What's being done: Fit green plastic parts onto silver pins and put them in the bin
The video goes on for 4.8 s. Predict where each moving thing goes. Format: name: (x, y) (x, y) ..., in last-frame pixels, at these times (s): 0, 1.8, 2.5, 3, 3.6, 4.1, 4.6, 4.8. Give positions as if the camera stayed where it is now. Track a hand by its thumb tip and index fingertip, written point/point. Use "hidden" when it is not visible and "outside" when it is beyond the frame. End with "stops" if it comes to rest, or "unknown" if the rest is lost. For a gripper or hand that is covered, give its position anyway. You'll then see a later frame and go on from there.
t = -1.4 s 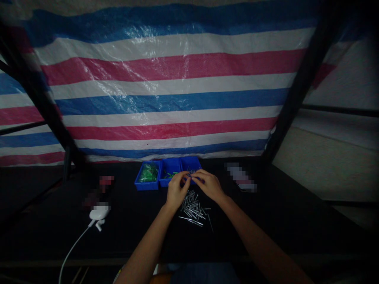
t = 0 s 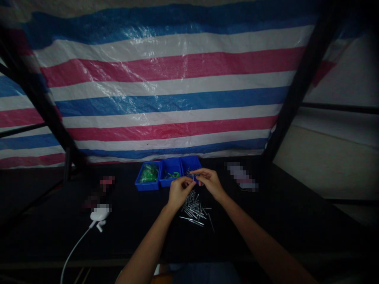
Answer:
left hand: (195, 183)/(194, 183) (108, 210)/(100, 206) (98, 202)/(92, 198) (108, 202)/(100, 200) (130, 189)/(127, 185) (177, 167)/(177, 167) (176, 171)/(177, 171) (176, 170)/(178, 171)
right hand: (196, 177)/(192, 174) (201, 172)/(201, 171) (190, 185)/(188, 185) (183, 201)/(182, 196) (184, 195)/(184, 194) (178, 204)/(178, 195) (175, 213)/(176, 212) (177, 205)/(177, 206)

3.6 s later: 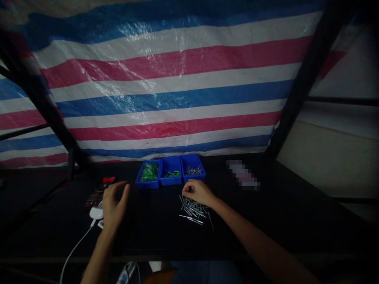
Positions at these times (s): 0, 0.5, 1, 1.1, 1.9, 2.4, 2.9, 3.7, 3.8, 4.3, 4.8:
left hand: (129, 188)/(127, 184) (175, 166)/(176, 166) (174, 169)/(176, 169) (175, 169)/(177, 170) (191, 178)/(191, 177) (189, 179)/(190, 178) (188, 177)/(189, 175) (191, 178)/(190, 181) (191, 178)/(190, 181) (186, 174)/(188, 177) (187, 175)/(188, 176)
right hand: (184, 194)/(183, 193) (177, 202)/(177, 194) (175, 211)/(175, 211) (176, 204)/(176, 205) (191, 176)/(191, 176) (190, 177)/(190, 177) (190, 179)/(190, 180) (192, 179)/(190, 180) (192, 179)/(190, 179) (193, 175)/(192, 172) (193, 173)/(192, 172)

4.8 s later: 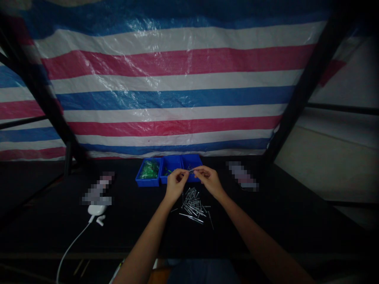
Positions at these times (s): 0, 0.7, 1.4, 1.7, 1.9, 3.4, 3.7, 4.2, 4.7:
white earbud case with charging cable: (97, 209) (97, 209) (97, 209) (97, 209) (97, 209) (97, 209) (97, 209) (103, 205) (103, 204)
white earbud: (100, 219) (100, 219) (100, 219) (100, 219) (100, 219) hidden (102, 211) (100, 196) hidden
left hand: (189, 173)/(190, 175) (193, 179)/(193, 179) (191, 179)/(191, 181) (190, 179)/(191, 180) (190, 179)/(189, 180) (106, 218)/(100, 220) (104, 215)/(100, 210) (101, 197)/(97, 196) (105, 197)/(100, 197)
right hand: (195, 172)/(194, 171) (194, 175)/(192, 170) (191, 179)/(190, 177) (191, 179)/(189, 177) (192, 178)/(188, 177) (202, 172)/(199, 170) stops

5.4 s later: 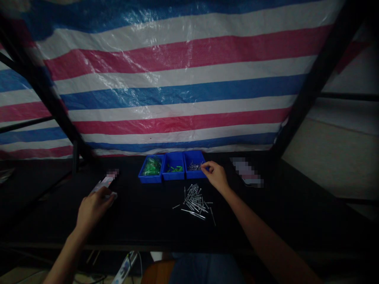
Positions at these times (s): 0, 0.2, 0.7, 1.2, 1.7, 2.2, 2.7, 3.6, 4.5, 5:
right hand: (203, 169)/(201, 168) (204, 169)/(202, 168) (204, 169)/(201, 168) (204, 168)/(202, 168) (189, 184)/(187, 182) (185, 190)/(187, 187) (186, 189)/(185, 185) (195, 170)/(194, 167) (201, 166)/(198, 164) (199, 172)/(197, 170)

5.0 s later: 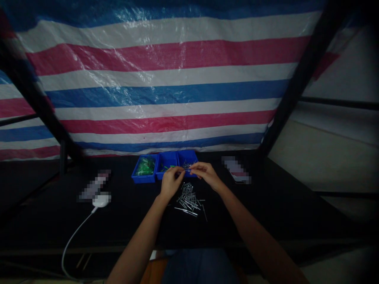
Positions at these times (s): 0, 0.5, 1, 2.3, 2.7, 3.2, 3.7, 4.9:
left hand: (184, 172)/(186, 171) (184, 171)/(187, 168) (187, 171)/(187, 172) (188, 175)/(185, 173) (183, 169)/(179, 167) (183, 169)/(181, 167) (178, 166)/(177, 164) (113, 200)/(105, 196)
right hand: (191, 171)/(190, 169) (185, 180)/(187, 175) (187, 175)/(189, 172) (193, 167)/(192, 167) (185, 181)/(187, 179) (184, 182)/(185, 180) (196, 166)/(194, 165) (197, 166)/(194, 164)

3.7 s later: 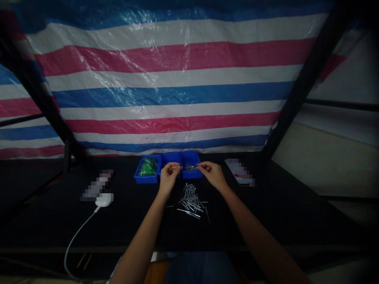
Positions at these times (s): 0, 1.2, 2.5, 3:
white earbud case with charging cable: (104, 200) (110, 202) (106, 198) (109, 193)
left hand: (181, 167)/(180, 165) (116, 200)/(108, 195) (113, 200)/(109, 199) (113, 191)/(107, 193)
right hand: (199, 167)/(197, 166) (200, 167)/(197, 166) (191, 174)/(188, 174) (190, 176)/(186, 176)

